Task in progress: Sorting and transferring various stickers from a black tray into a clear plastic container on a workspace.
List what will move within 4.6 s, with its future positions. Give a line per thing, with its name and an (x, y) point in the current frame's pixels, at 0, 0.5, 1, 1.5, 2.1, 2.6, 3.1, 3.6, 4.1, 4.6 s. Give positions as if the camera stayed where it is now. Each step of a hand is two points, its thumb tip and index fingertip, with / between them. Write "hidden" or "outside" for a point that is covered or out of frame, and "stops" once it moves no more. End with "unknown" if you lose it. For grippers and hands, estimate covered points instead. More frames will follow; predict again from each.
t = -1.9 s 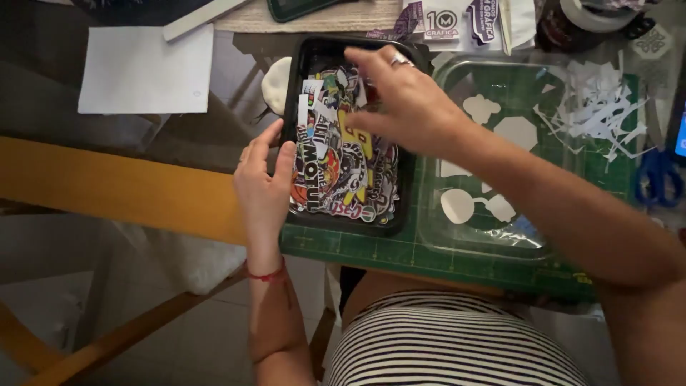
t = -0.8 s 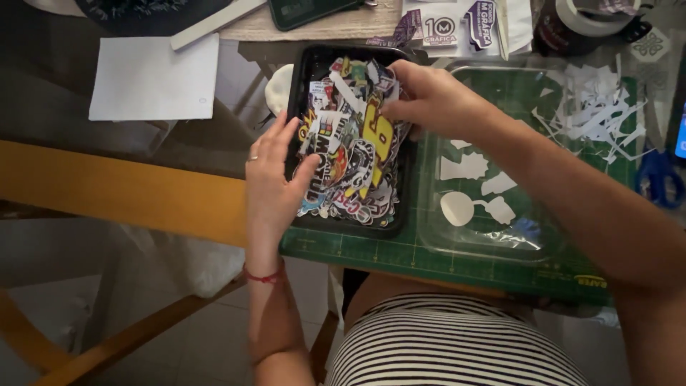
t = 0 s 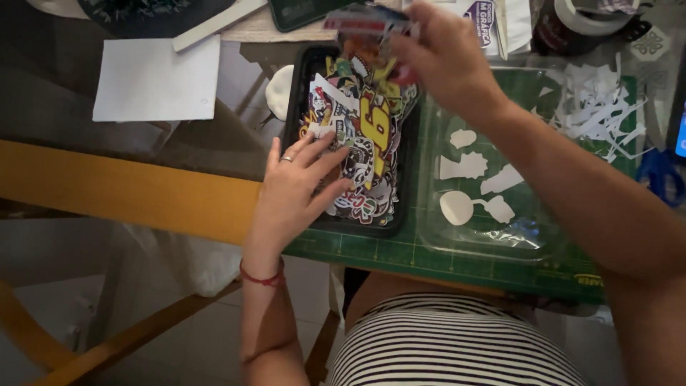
bunch of assorted stickers: (375, 45) (423, 36) (558, 79) (484, 116) (475, 142) (477, 133) (470, 146) (476, 151) (472, 101) (440, 81)
red and white strip sticker: hidden hidden hidden (569, 66) (546, 112) (616, 114) (606, 128) (595, 143) (583, 159) (583, 159)
orange and teal cartoon sticker: hidden hidden hidden hidden hidden (514, 106) (505, 118) (538, 94) (589, 69) (554, 92)
yellow 46 sticker: hidden hidden hidden hidden hidden hidden hidden (478, 135) (485, 79) (442, 70)
left hand: (350, 181)/(348, 152) (343, 174)/(339, 139) (513, 130)/(488, 60) (495, 136)/(501, 90) (477, 132)/(495, 120) (478, 121)/(494, 120) (488, 133)/(504, 126) (487, 136)/(500, 114) (488, 79)/(501, 65) (437, 70)/(445, 77)
right hand: (391, 44)/(393, 34) outside (614, 54)/(627, 36) (514, 108)/(513, 110) (530, 107)/(536, 80) (574, 91)/(573, 86) (508, 118)/(514, 89) (535, 102)/(545, 110) (582, 79)/(580, 82) (554, 102)/(559, 69)

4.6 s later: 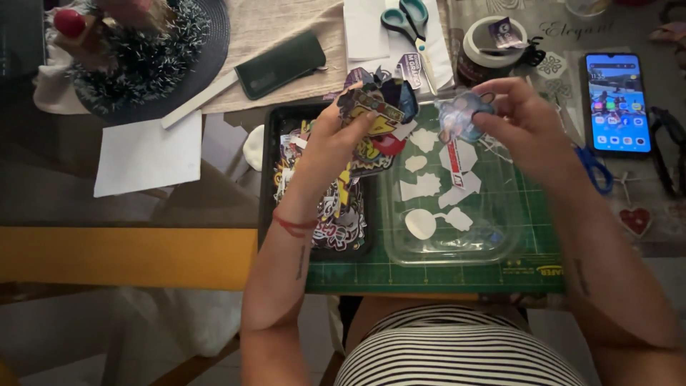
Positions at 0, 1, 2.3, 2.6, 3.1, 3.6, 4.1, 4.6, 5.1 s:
bunch of assorted stickers: (377, 120) (396, 136) (407, 146) (396, 131) stops
orange and teal cartoon sticker: (464, 116) (456, 156) stops
yellow 46 sticker: (377, 112) (397, 126) (452, 112) (482, 97) (453, 151) (453, 151) (453, 151) (453, 151) (444, 147)
Joker sticker: hidden hidden (418, 122) (403, 115) (439, 190) stops
left hand: (373, 113)/(381, 116) (393, 129)/(401, 120) (415, 151)/(417, 108) (396, 140)/(392, 100) (394, 133)/(399, 128) (391, 125)/(395, 99) (394, 127)/(394, 97) (395, 127)/(404, 112) (398, 125)/(401, 101)
right hand: (475, 122)/(472, 97) (467, 117)/(464, 102) (460, 128)/(452, 122) (498, 104)/(498, 86) (473, 132)/(468, 107) (464, 139)/(458, 130) (462, 145)/(461, 134) (455, 154)/(452, 129) (444, 160)/(439, 127)

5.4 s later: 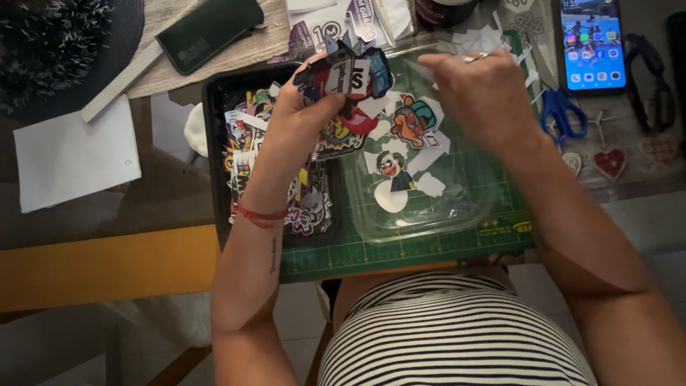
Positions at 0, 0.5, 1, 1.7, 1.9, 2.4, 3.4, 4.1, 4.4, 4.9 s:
bunch of assorted stickers: (346, 91) (332, 81) (336, 81) (376, 141) (379, 140) (343, 95) (350, 95) (350, 98) (348, 91) (347, 97)
yellow 46 sticker: (402, 114) (394, 124) (385, 135) stops
Marlboro sticker: (329, 77) (313, 64) (316, 66) (373, 112) (385, 100) (408, 131) (405, 171) stops
white paper scraps: (493, 48) (493, 48) (493, 48) (493, 48) (493, 48) (493, 48) (493, 48) (503, 70) (489, 57) (515, 48)
Vans sticker: (356, 78) (339, 62) (345, 66) (392, 136) (381, 125) (334, 71) (342, 76) stops
grey spiky-haired character sticker: hidden hidden hidden hidden hidden (335, 38) (347, 45) stops
left hand: (344, 90)/(349, 75) (330, 81)/(339, 78) (333, 84)/(340, 78) (380, 137)/(386, 132) (377, 138)/(388, 128) (337, 82)/(324, 43) (344, 87)/(337, 51) (345, 87)/(328, 46) stops
right hand: (430, 62)/(422, 60) (409, 101)/(397, 93) (416, 133)/(405, 87) (387, 115)/(393, 83) (413, 85)/(418, 86) (420, 114)/(411, 119) (413, 122)/(408, 103) (498, 73)/(481, 81) (492, 36)/(482, 31) (429, 134)/(404, 92)

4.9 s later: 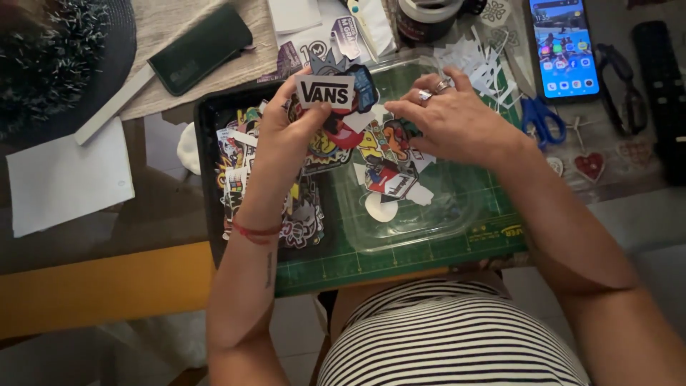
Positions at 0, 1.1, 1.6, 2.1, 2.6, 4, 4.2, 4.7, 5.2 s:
bunch of assorted stickers: (332, 113) (339, 112) (352, 124) (359, 144) (357, 151) (338, 140) (331, 130) (314, 110) (292, 87)
orange and teal cartoon sticker: (399, 135) (507, 122) (501, 129) (488, 144) stops
Vans sticker: (326, 92) (330, 93) (351, 105) (370, 115) (368, 107) (404, 145) (404, 145) hidden hidden
grey spiky-haired character sticker: (327, 64) (330, 65) (353, 76) hidden hidden (375, 108) (391, 139) (391, 139) hidden
red and blue hooded character sticker: hidden hidden hidden hidden hidden (406, 107) (417, 101) (404, 156) (404, 156)
Hot Wheels flame sticker: hidden hidden hidden hidden hidden (346, 107) (348, 110) (350, 119) (371, 120)
black sticker: hidden hidden hidden hidden hidden hidden (337, 106) (317, 87) (285, 61)
left hand: (327, 103)/(313, 65) (332, 104)/(317, 67) (352, 120)/(352, 86) (369, 146)/(366, 97) (369, 145)/(361, 96) (348, 125)/(351, 87) (335, 123)/(338, 85) (311, 109)/(305, 65) (284, 84)/(261, 44)
right hand: (415, 144)/(388, 105) (527, 99)/(515, 100) (394, 108)/(390, 79) (377, 115)/(386, 112) (381, 103)/(381, 101) (423, 105)/(433, 121) (438, 94)/(447, 109) (414, 128)/(416, 117) (387, 140)/(363, 129)

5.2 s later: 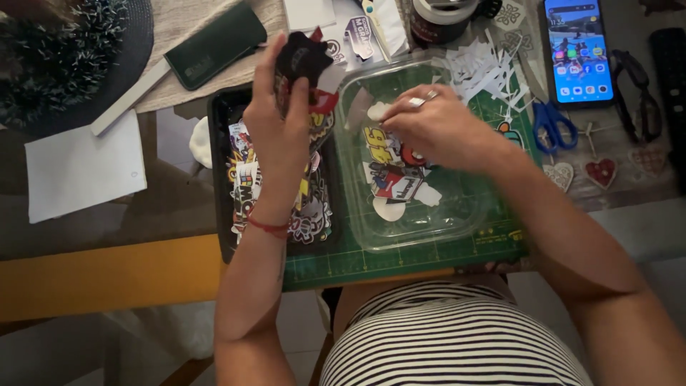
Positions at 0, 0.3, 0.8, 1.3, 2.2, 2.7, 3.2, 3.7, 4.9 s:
bunch of assorted stickers: (309, 84) (343, 109) (373, 144) (367, 146) (360, 135) (346, 120) (343, 121) (364, 141) (353, 130)
Hot Wheels flame sticker: (385, 119) (399, 120) hidden hidden hidden hidden hidden hidden hidden
black sticker: (303, 58) (344, 78) (388, 112) (407, 97) (409, 111) (411, 119) stops
white 40 sticker: (331, 78) (369, 111) (403, 151) (392, 138) (382, 109) (410, 97) (394, 138) hidden hidden
red heart sticker: hidden (354, 131) (388, 165) (384, 159) (381, 144) (366, 121) (362, 117) (388, 144) (432, 166)
long red lettering sticker: hidden hidden hidden (369, 111) (364, 96) (339, 84) (337, 83) (377, 104) (418, 128)
left hand: (301, 80)/(281, 41) (343, 107)/(336, 67) (380, 143)/(382, 91) (376, 140)/(383, 91) (376, 136)/(372, 78) (352, 121)/(343, 63) (345, 110)/(339, 62) (380, 142)/(379, 86) (358, 114)/(353, 67)
right hand: (399, 140)/(376, 128) (404, 105)/(402, 100) (394, 126)/(387, 83) (419, 91)/(413, 86) (392, 119)/(385, 103) (420, 106)/(407, 93) (426, 129)/(388, 97) (396, 124)/(400, 120) (417, 98)/(423, 80)

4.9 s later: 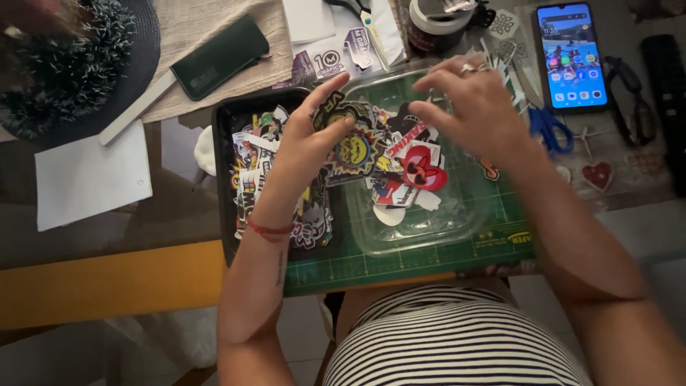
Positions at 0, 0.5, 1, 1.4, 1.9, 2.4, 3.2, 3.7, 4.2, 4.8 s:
bunch of assorted stickers: (349, 137) (371, 126) (370, 125) (377, 121) (374, 121) (368, 119) (375, 124) stops
yellow sun sticker: (355, 149) (379, 139) (381, 130) (384, 124) (391, 118) (430, 91) (428, 183) stops
black and white striped sticker: hidden hidden hidden hidden hidden (375, 130) (380, 132) (382, 133) (424, 198) (424, 198)
left hand: (354, 122)/(349, 77) (372, 133)/(374, 127) (369, 129)/(374, 123) (366, 127)/(371, 125) (368, 134)/(372, 121) (363, 130)/(361, 124) (367, 136)/(372, 126) (366, 137)/(373, 121) (360, 133)/(364, 117) (367, 131)/(375, 116)
right hand: (412, 106)/(417, 88) (400, 126)/(401, 124) (380, 146)/(386, 93) (385, 129)/(398, 101) (401, 105)/(402, 102) (441, 73)/(436, 67) (384, 138)/(396, 113) (383, 132)/(392, 118) (424, 135)/(418, 133) (404, 126)/(411, 123)

